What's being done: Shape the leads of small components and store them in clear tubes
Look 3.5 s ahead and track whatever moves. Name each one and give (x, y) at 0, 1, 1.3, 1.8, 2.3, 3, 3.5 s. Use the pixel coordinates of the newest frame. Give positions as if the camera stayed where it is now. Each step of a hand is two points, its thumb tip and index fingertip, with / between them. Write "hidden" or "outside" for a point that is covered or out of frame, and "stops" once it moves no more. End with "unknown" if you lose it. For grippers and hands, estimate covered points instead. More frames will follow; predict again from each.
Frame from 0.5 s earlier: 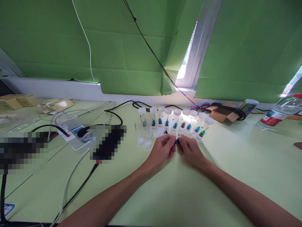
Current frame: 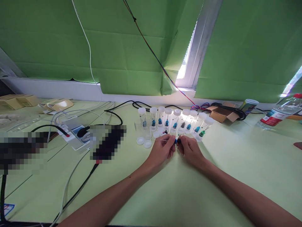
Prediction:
right hand: (181, 135)/(182, 149) (181, 136)/(183, 151) (176, 140)/(178, 148) (179, 137)/(182, 154) stops

